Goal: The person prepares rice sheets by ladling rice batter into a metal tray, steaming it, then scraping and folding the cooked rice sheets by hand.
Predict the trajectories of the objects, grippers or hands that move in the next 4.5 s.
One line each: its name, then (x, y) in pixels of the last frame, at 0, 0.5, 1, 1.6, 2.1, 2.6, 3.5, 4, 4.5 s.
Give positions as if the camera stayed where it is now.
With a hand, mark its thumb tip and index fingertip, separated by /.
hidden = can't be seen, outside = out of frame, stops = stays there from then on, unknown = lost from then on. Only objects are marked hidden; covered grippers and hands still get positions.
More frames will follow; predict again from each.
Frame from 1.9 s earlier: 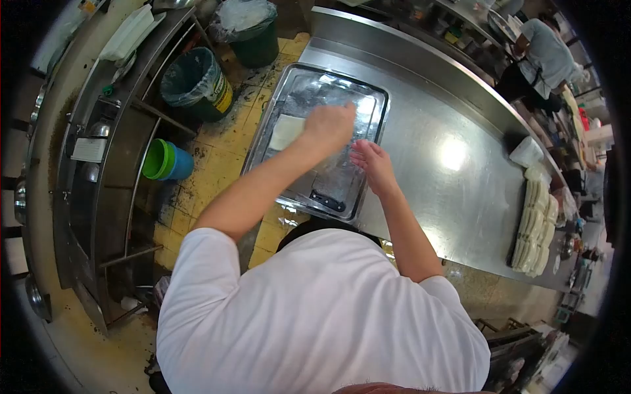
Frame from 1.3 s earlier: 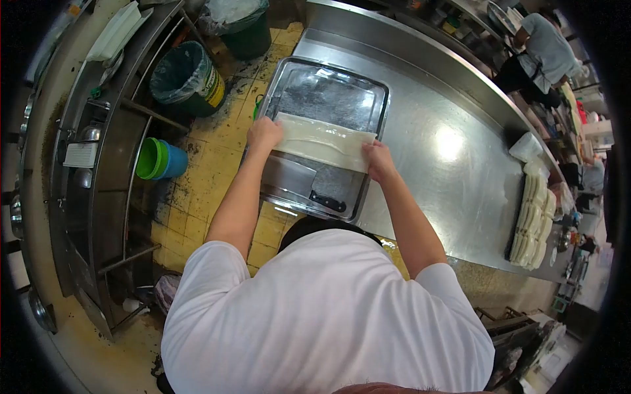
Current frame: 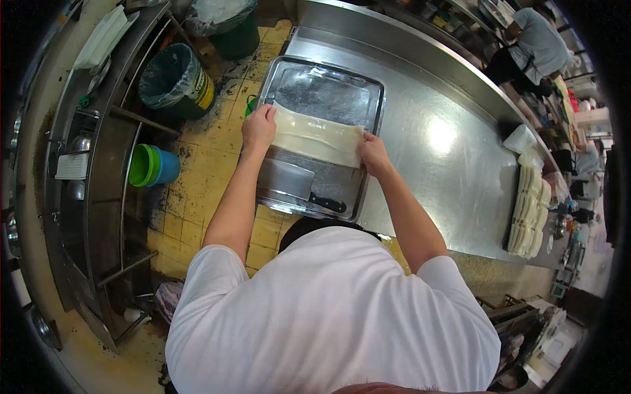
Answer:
long ladle with wooden handle: hidden hidden hidden (473, 385) (473, 385) (477, 381) (459, 393) (451, 392) outside
left hand: (274, 109)/(271, 110) (261, 137)/(252, 123) (358, 178)/(359, 162) (436, 308)/(439, 301) (440, 336)/(440, 333) (469, 350)/(469, 349) (468, 375)/(471, 375) (460, 377)/(463, 376) (460, 378)/(462, 375)
right hand: (357, 143)/(352, 132) (392, 175)/(394, 159) (412, 230)/(413, 219) (430, 316)/(432, 310) (443, 363)/(439, 362) (485, 382)/(485, 383) outside outside outside

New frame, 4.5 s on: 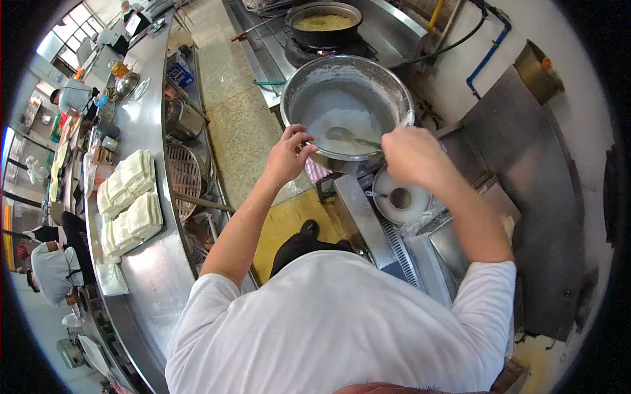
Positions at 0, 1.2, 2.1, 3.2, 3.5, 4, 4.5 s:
long ladle with wooden handle: (376, 145) (349, 134) (342, 134) (360, 133) (346, 126) (353, 126) (358, 129)
right hand: (399, 158)/(398, 158) (373, 160)/(374, 158) (364, 160)/(364, 157) (385, 149)/(386, 147) (373, 144)/(373, 141) (379, 145)/(379, 142) (383, 148)/(383, 143)

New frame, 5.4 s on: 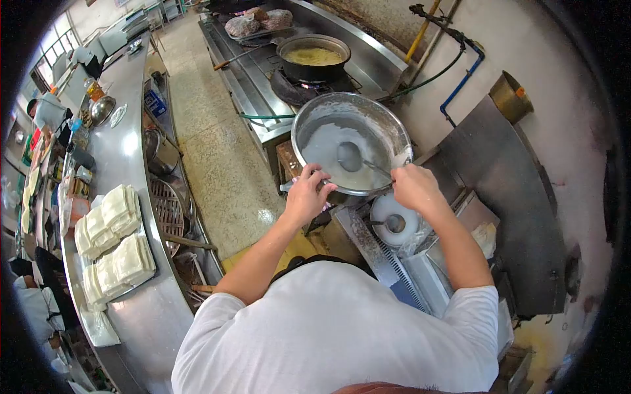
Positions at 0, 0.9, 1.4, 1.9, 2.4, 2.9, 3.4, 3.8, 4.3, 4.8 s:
long ladle with wooden handle: (379, 169) (365, 172) (375, 186) stops
peaked steel steamer lid: (470, 229) (470, 229) (470, 229) (470, 229) (470, 229) (470, 229) (498, 270) (509, 277) (541, 332) (393, 368)
stained cream towel: (484, 239) (484, 239) (484, 239) (484, 239) (484, 239) (484, 239) (479, 241) (493, 245) (561, 261) (453, 294)
left hand: (333, 186)/(326, 178) (333, 184)/(327, 176) (333, 184)/(331, 177) (384, 250)/(388, 244) (436, 308)/(438, 304) (426, 308)/(428, 304) (376, 317)/(376, 312) (367, 314)/(368, 309) (349, 311)/(350, 307) (258, 338)/(257, 333)
right hand: (402, 186)/(400, 183) (387, 187)/(388, 182) (400, 225)/(409, 209) (475, 304)/(479, 301) (473, 332)/(473, 333) (501, 261)/(499, 265) (486, 242)/(487, 244) (496, 247)/(498, 251) (568, 264)/(567, 262) (457, 318)/(475, 302)

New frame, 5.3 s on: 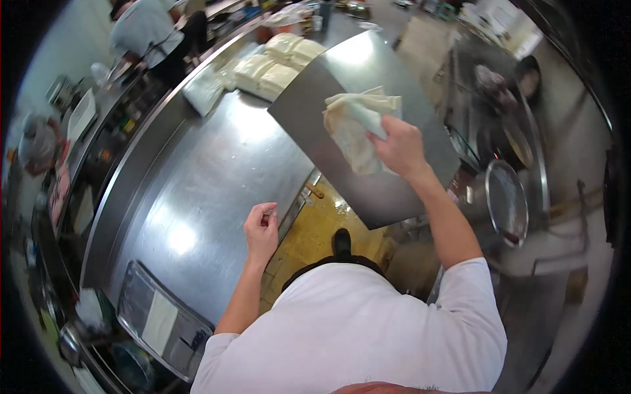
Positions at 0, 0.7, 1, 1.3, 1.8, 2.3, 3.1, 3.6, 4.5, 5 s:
peaked steel steamer lid: (363, 130) (277, 161) (273, 155) (271, 152) (272, 149) stops
stained cream towel: (361, 128) (264, 148) (260, 141) (264, 136) stops
white steaming cloth: (448, 350) (448, 350) (448, 350) (448, 350) (448, 350) (448, 350) (448, 350) (448, 350) (448, 350) (468, 354)
left hand: (274, 213)/(275, 206) (263, 236)/(260, 231) (269, 234)/(265, 231) (280, 207)/(277, 201) (303, 196)/(304, 191) (305, 201)/(309, 197) (408, 314)/(408, 313) (411, 349)/(412, 346) (495, 321)/(495, 317) (498, 323)/(498, 321)
right hand: (370, 135)/(384, 131) (269, 140)/(271, 135) (262, 134)/(266, 129) (265, 126)/(271, 120) (146, 114)/(147, 109) (305, 151)/(311, 150) (392, 373)/(389, 373) outside (462, 387)/(460, 389) (460, 387)/(459, 388)

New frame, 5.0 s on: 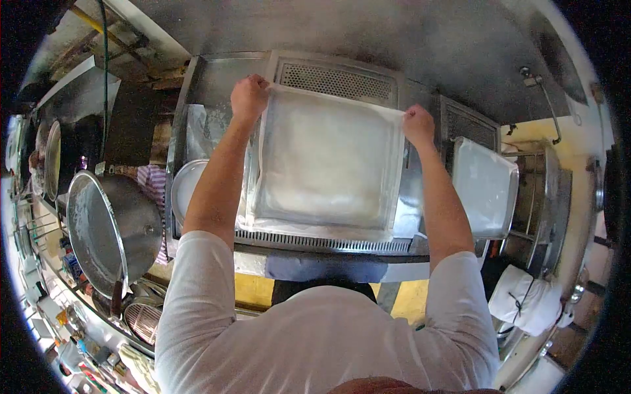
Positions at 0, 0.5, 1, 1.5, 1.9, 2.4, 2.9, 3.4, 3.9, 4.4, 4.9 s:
white steaming cloth: (328, 163) (327, 217) outside outside outside outside outside outside stops
flat steamed rice sheet: (329, 158) (327, 217) outside outside outside outside outside outside stops
left hand: (265, 85)/(263, 83) (196, 179)/(195, 179) outside outside outside outside outside outside outside outside outside
right hand: (407, 115)/(408, 114) (456, 185)/(461, 184) (418, 382)/(424, 380) outside outside outside outside outside outside outside outside

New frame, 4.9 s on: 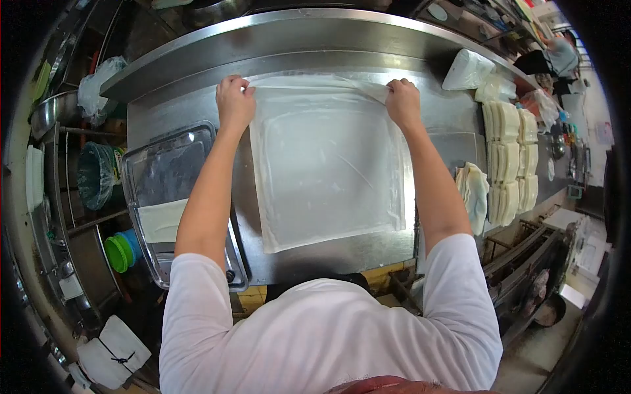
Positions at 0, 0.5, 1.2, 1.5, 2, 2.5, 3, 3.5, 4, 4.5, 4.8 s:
white steaming cloth: (327, 165) (334, 187) (327, 184) (321, 183) (319, 183) (319, 185) (328, 185) (337, 216) (341, 230) stops
left hand: (252, 91)/(248, 86) (256, 173)/(256, 172) (268, 187)/(267, 163) (270, 188)/(270, 167) (271, 184)/(269, 165) (275, 178)/(274, 161) (270, 163)/(271, 158) (285, 273)/(285, 267) (342, 291)/(342, 277) (344, 305)/(352, 296) (334, 329)/(343, 322)
right hand: (393, 92)/(389, 85) (407, 158)/(405, 157) (354, 115)/(362, 89) (301, 97)/(322, 61) (268, 123)/(276, 76) (263, 100)/(280, 67) (376, 152)/(374, 138) (398, 246)/(393, 236) (414, 281)/(423, 266) (368, 335)/(379, 328) (342, 357)/(353, 352)

